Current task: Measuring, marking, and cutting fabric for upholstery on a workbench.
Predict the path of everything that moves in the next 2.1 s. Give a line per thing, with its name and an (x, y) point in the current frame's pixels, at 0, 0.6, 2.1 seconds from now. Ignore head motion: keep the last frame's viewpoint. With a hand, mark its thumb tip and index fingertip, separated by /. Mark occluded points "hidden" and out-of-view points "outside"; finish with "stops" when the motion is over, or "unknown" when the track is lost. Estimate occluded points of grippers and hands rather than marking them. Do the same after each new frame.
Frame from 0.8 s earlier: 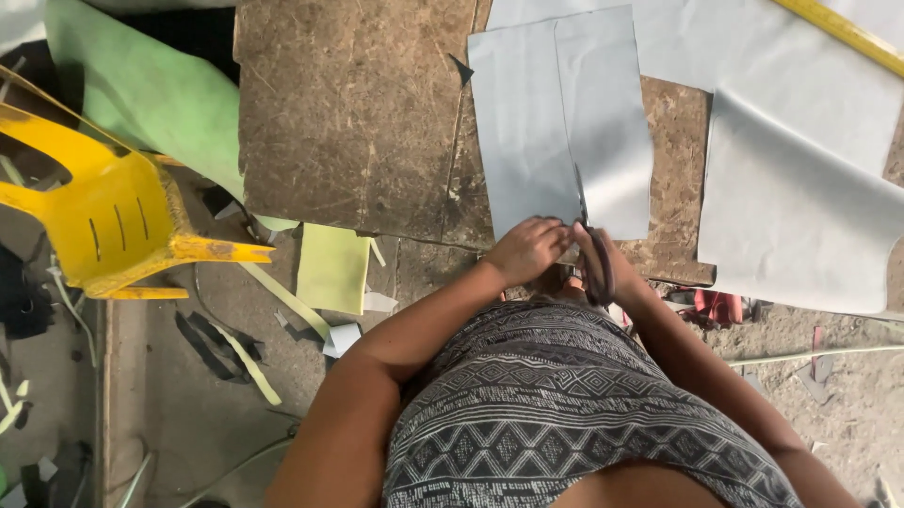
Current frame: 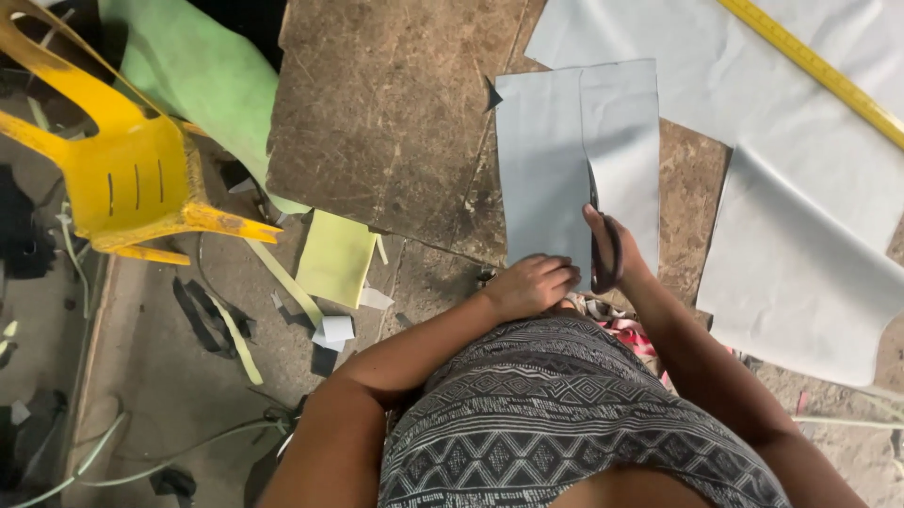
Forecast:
dark-handled scissors: (600, 230) (597, 182) (631, 131)
light grey fabric piece with black backing: (554, 176) (550, 179) (525, 184)
left hand: (577, 304)/(574, 282) (583, 291)/(584, 280) (564, 170)/(554, 175)
right hand: (590, 205)/(583, 235) (574, 155)/(567, 198) (619, 111)/(611, 142)

